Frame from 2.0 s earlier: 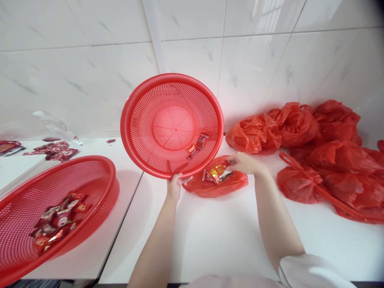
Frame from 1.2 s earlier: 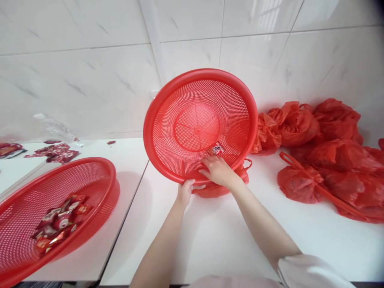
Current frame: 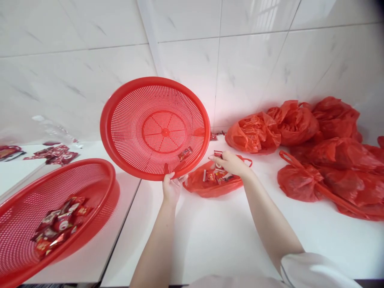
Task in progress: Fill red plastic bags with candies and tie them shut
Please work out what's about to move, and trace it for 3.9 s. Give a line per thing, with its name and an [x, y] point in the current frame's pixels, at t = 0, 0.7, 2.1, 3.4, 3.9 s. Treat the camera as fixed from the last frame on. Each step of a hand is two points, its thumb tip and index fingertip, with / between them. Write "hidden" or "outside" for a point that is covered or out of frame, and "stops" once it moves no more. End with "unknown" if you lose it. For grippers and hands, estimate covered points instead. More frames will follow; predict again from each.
red plastic colander basket: [156, 129] [164, 127] [167, 126] [192, 127] [184, 125]
dark red wrapped candy: [185, 153] [185, 153] [185, 153] [200, 170] [216, 150]
red and white wrapped candy: [218, 155] [221, 160] [226, 161] hidden hidden
left hand: [175, 172]/[176, 167] [179, 173]/[180, 170] [181, 173]/[178, 164] [190, 177]/[190, 170] [186, 175]/[185, 168]
right hand: [209, 158]/[213, 166] [215, 147]/[222, 166] [218, 167]/[225, 165] [199, 178]/[194, 169] [217, 144]/[213, 151]

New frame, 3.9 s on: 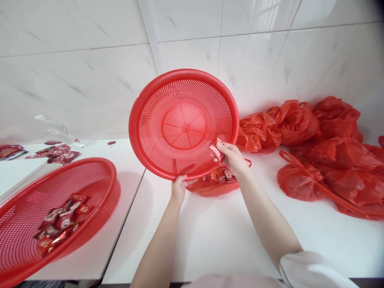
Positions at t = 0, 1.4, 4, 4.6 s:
red plastic colander basket: [184, 125] [187, 127] [68, 204] [68, 204]
red plastic bag: [216, 182] [216, 182] [216, 182] [219, 174]
dark red wrapped candy: [217, 149] [227, 174] hidden hidden
left hand: [186, 174]/[185, 167] [184, 172]/[183, 164] [173, 172]/[180, 176] [186, 177]/[185, 177]
right hand: [217, 144]/[214, 150] [226, 143]/[225, 144] [159, 217]/[159, 218] [244, 172]/[244, 167]

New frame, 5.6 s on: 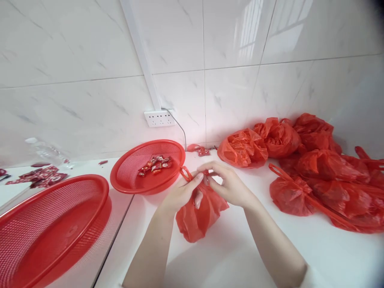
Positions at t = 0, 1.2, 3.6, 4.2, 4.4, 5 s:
red plastic bag: [200, 208] [205, 193] hidden hidden hidden hidden
red plastic bag: hidden hidden [244, 148] [245, 154] [233, 199] [210, 185]
left hand: [203, 175]/[206, 186] [191, 178]/[199, 175] [172, 171]/[171, 172] [181, 166]/[176, 157] [209, 196]/[201, 158] [193, 171]/[186, 178]
right hand: [212, 176]/[199, 172] [209, 159]/[203, 172] [243, 153]/[241, 150] [260, 148]/[259, 137] [236, 164]/[221, 162] [234, 164]/[226, 162]

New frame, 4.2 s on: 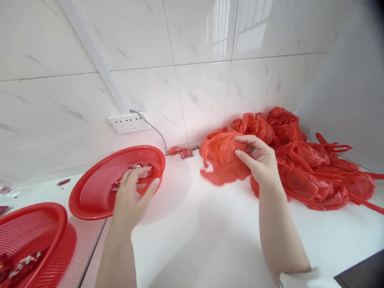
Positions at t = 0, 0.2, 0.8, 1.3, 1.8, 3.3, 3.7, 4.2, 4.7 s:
red plastic bag: [224, 158] [214, 214] [192, 195] [183, 205] [187, 179] [191, 204] stops
left hand: [156, 180]/[150, 169] [190, 211]/[179, 167] [172, 183]/[165, 192] [181, 197]/[170, 200] [187, 219]/[196, 211] [174, 213]/[175, 206] [178, 215]/[180, 200] [90, 199]/[81, 207] unknown
right hand: [238, 151]/[236, 139] [215, 171]/[199, 172] [214, 170]/[206, 170] [192, 189]/[187, 198] [204, 184]/[201, 177] [208, 204]/[203, 196] [201, 210]/[188, 197] [194, 188]/[191, 190] [199, 210]/[195, 204]

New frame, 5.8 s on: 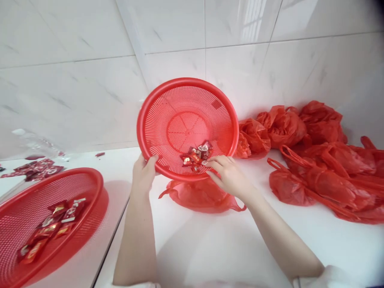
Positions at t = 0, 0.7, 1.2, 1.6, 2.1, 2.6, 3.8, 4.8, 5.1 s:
red plastic colander basket: [188, 129] [185, 127] [181, 129] [195, 131] [194, 131] [201, 132] [182, 126] [196, 128] [196, 128]
orange-red wrapped candy: hidden hidden hidden hidden [209, 168] [207, 167] [204, 187] [208, 189] hidden
left hand: [157, 155]/[157, 150] [154, 154]/[152, 150] [152, 155]/[150, 150] [162, 154]/[162, 151] [161, 154]/[161, 151] [165, 154]/[165, 152] [151, 153]/[151, 150] [163, 154]/[162, 151] [162, 153]/[162, 151]
right hand: [208, 172]/[205, 167] [211, 171]/[201, 166] [206, 172]/[200, 170] [206, 180]/[195, 177] [211, 169]/[205, 167] [214, 155]/[207, 161] [206, 186]/[196, 186] [213, 177]/[201, 177] [211, 174]/[206, 176]

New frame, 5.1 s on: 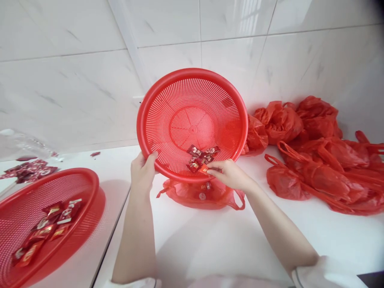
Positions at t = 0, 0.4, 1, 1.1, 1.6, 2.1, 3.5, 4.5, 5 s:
red plastic colander basket: [193, 125] [192, 126] [186, 125] [183, 125] [199, 126] [191, 128] [192, 133] [199, 133] [163, 125]
small red wrapped candy: [194, 166] [194, 166] [203, 168] [203, 172] hidden hidden hidden hidden hidden
dark red candy with white lettering: hidden hidden [206, 151] [206, 151] [206, 151] [206, 151] hidden [206, 162] hidden
left hand: [157, 152]/[158, 149] [158, 152]/[159, 150] [152, 152]/[153, 149] [151, 152]/[152, 149] [163, 152]/[163, 149] [158, 152]/[158, 149] [157, 152]/[158, 150] [160, 152]/[160, 150] [137, 153]/[137, 150]
right hand: [209, 171]/[203, 173] [202, 175]/[196, 169] [204, 172]/[204, 176] [203, 175]/[204, 178] [201, 172]/[197, 164] [206, 179]/[201, 179] [204, 174]/[201, 167] [205, 168]/[211, 175] [201, 180]/[192, 181]

